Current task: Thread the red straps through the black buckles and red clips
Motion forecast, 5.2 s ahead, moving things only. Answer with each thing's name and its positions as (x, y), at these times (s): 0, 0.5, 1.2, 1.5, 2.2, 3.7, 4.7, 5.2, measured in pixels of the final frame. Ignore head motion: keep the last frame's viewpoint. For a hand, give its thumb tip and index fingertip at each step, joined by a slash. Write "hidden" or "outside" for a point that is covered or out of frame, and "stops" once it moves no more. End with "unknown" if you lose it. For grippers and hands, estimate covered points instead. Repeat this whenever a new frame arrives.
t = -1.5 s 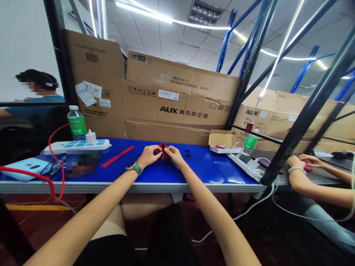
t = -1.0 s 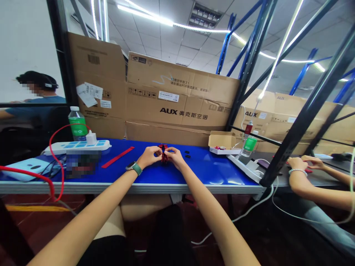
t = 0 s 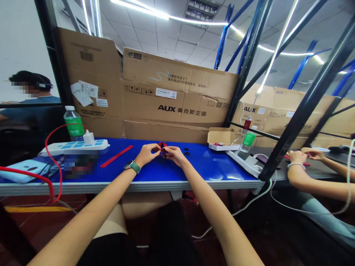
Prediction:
red strap with black buckle: (163, 151) (163, 151) (162, 156) (174, 151) (173, 148) stops
red strap: (117, 156) (117, 156) (117, 156) (116, 157) (149, 158) (159, 159) stops
black buckle: (187, 154) (187, 154) (187, 154) hidden hidden hidden (143, 143) (143, 144)
left hand: (161, 151)/(161, 151) (161, 151)/(157, 151) (148, 151)/(152, 149) (138, 153)/(134, 151) (155, 151)/(158, 153) (159, 158)/(159, 157) (149, 146)/(146, 144) (149, 147)/(145, 146)
right hand: (166, 148)/(164, 149) (165, 148)/(165, 148) (164, 157)/(165, 155) (173, 152)/(175, 151) (173, 151)/(174, 149) (183, 152)/(183, 150) (163, 159)/(163, 159) (158, 162)/(158, 158)

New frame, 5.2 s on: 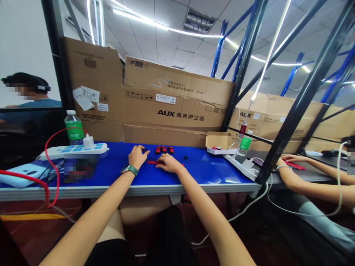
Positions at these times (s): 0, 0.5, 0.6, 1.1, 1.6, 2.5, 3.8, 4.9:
red strap: (161, 163) (174, 158) (174, 158) (168, 156) (168, 157) (169, 159) (159, 167) (156, 168)
black buckle: (143, 148) (149, 155) (149, 155) (156, 154) (159, 155) stops
left hand: (149, 151)/(145, 150) (151, 152)/(152, 154) (152, 152)/(152, 154) (159, 155)/(156, 155) (160, 157)/(158, 158) (158, 154)/(160, 155) stops
right hand: (157, 165)/(158, 162) (163, 157)/(162, 156) (164, 156)/(163, 155) (162, 156)/(163, 157) (161, 158)/(162, 160) (161, 153)/(161, 155) stops

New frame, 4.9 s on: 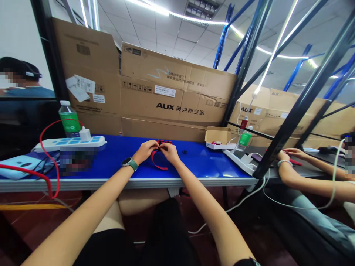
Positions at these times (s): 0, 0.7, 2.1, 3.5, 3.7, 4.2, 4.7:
red strap: (154, 162) (156, 160) (166, 164) (164, 158) (158, 159) (155, 158) (152, 158)
black buckle: (184, 151) (184, 151) (184, 151) hidden hidden hidden (166, 144)
left hand: (156, 147)/(158, 149) (157, 148)/(159, 148) (157, 150)/(158, 149) (159, 158)/(158, 158) (157, 153)/(152, 156) (157, 153)/(159, 152) (160, 158)/(162, 157)
right hand: (160, 149)/(158, 148) (161, 148)/(163, 145) (160, 147)/(160, 145) (178, 152)/(177, 150) (177, 153)/(175, 149) (164, 152)/(160, 149) (166, 145)/(164, 146)

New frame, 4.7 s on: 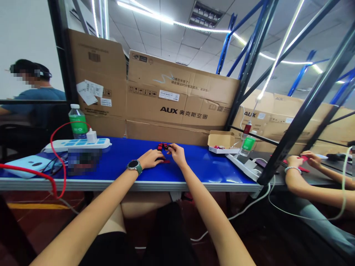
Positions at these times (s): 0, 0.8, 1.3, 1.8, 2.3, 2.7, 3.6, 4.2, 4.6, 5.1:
red strap: (155, 161) (145, 158) (145, 158) (145, 158) (146, 157) (147, 156) (161, 156) (163, 157) (166, 152) (165, 149)
black buckle: (169, 147) (169, 147) (168, 150) (162, 149) (164, 153) (162, 153) (165, 156) hidden hidden hidden
left hand: (164, 161)/(166, 160) (163, 156)/(163, 156) (162, 155)/(162, 154) (161, 152)/(159, 154) (162, 154)/(160, 157) (162, 154)/(161, 153) (162, 159)/(162, 153) (164, 160)/(164, 158) (163, 153)/(163, 153) (162, 149)/(162, 148)
right hand: (169, 149)/(168, 149) (167, 148)/(169, 147) (166, 153)/(164, 149) (162, 154)/(161, 151) (161, 158)/(161, 152) (161, 155)/(160, 152) (177, 150)/(176, 147) (169, 150)/(170, 150) (173, 153)/(172, 152) (171, 148)/(172, 150)

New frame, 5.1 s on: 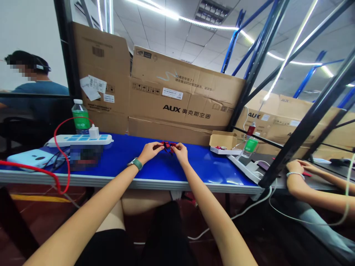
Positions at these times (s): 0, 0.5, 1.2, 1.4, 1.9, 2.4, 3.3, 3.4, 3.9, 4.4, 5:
left hand: (164, 147)/(164, 147) (163, 148)/(164, 148) (164, 150)/(165, 150) (163, 148)/(163, 147) (165, 151)/(162, 146) (166, 153)/(165, 150) (169, 151)/(169, 143) (170, 150)/(170, 144) (168, 146)/(167, 145) (168, 149)/(168, 145) (170, 152)/(168, 148)
right hand: (173, 147)/(174, 149) (166, 151)/(162, 150) (166, 151)/(166, 155) (165, 149)/(166, 151) (164, 152)/(164, 146) (166, 153)/(168, 153) (173, 145)/(175, 145) (173, 145)/(175, 145) (170, 148)/(169, 147) (170, 147)/(169, 148) (170, 149)/(172, 149)

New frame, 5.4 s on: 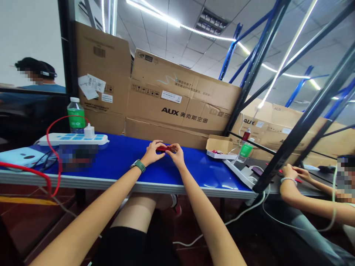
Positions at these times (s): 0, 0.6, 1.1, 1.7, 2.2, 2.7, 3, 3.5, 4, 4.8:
red strap: (165, 149) (164, 148) (164, 148) (163, 148) (163, 149) (177, 149) (179, 150) (178, 149) stops
left hand: (165, 153)/(165, 148) (164, 151)/(163, 152) (160, 150)/(160, 151) (161, 148)/(160, 149) (163, 148)/(159, 149) (158, 152)/(160, 146) (161, 156)/(162, 152) (158, 151)/(159, 145) (146, 153)/(148, 149) (146, 152)/(147, 149)
right hand: (166, 151)/(171, 148) (165, 153)/(166, 149) (167, 154)/(164, 147) (166, 153)/(163, 146) (163, 152)/(162, 148) (177, 148)/(177, 147) (181, 151)/(179, 149) (183, 151)/(181, 148) (182, 151)/(181, 148) (158, 157)/(157, 150)

